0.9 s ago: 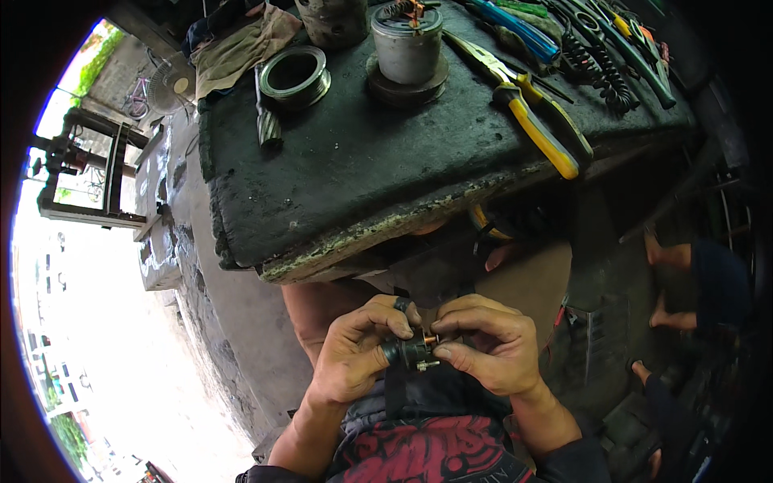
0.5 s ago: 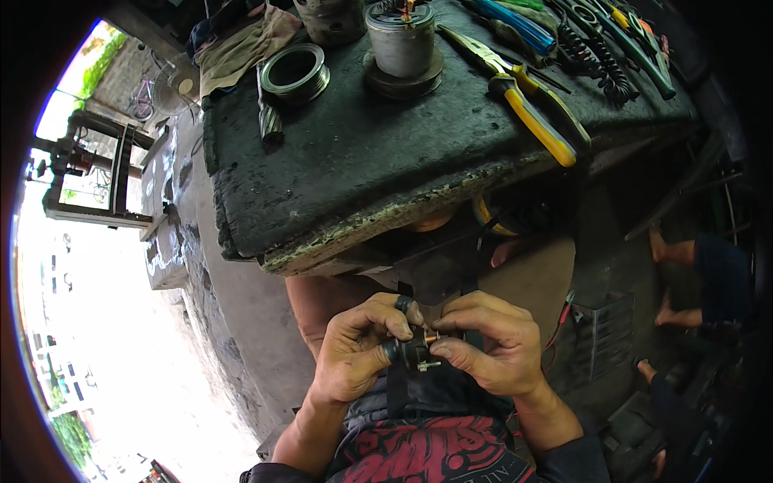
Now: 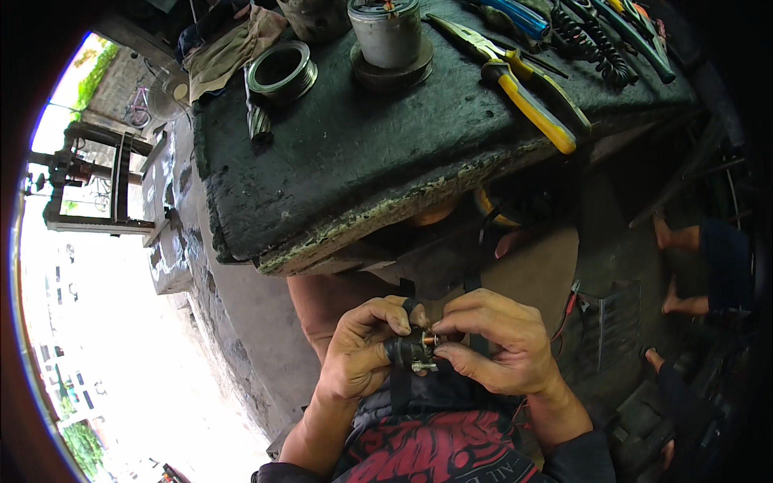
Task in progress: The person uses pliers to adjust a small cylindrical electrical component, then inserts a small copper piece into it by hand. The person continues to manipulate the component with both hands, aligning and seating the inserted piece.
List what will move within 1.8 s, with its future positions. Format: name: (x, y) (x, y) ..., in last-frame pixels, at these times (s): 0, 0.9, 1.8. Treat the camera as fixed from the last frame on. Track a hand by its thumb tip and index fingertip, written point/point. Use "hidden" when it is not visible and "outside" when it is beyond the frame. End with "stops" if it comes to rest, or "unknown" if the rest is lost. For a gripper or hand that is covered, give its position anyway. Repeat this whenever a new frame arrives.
small black cylindrical electrical component with copper terminal: (413, 348) (421, 349) (452, 316)
left hand: (404, 349)/(396, 327) (416, 349)/(409, 328) (437, 323)/(446, 301)
right hand: (442, 352)/(441, 326) (446, 347)/(450, 321) (463, 302)/(463, 292)

